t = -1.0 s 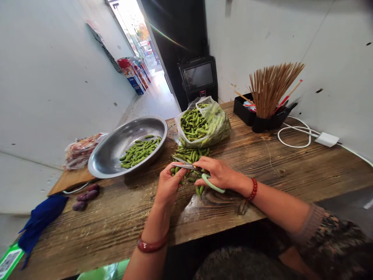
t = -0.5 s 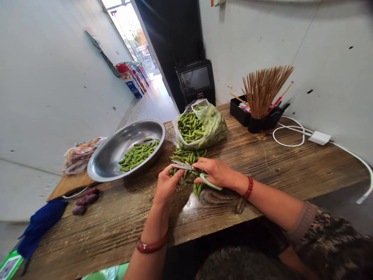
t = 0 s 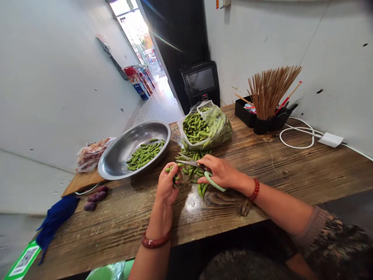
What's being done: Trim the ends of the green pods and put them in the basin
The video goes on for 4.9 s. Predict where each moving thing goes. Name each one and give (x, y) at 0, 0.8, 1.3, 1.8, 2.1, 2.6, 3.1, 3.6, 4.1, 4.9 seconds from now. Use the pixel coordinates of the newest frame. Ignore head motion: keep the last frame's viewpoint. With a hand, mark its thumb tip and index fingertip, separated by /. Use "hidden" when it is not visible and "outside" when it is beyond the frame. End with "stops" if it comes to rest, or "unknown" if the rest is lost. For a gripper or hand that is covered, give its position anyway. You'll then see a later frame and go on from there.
scissors with pale green handles: (202, 168) (202, 169) (202, 169) (204, 163) (205, 159) (204, 162) (201, 171) stops
handful of green pods: (173, 173) (180, 175) (176, 174) (142, 149) (150, 148) stops
left hand: (179, 165)/(177, 168) (188, 168)/(184, 171) (184, 166)/(183, 167) (142, 138)/(138, 134) (183, 164)/(183, 166) (190, 169)/(188, 170) (188, 169)/(189, 166) (192, 171)/(192, 170) (191, 172)/(191, 169) (185, 168)/(182, 167)
right hand: (200, 182)/(197, 165) (199, 182)/(197, 168) (199, 181)/(197, 169) (200, 174)/(199, 162) (200, 169)/(200, 157) (200, 172)/(199, 160) (200, 184)/(196, 167) stops

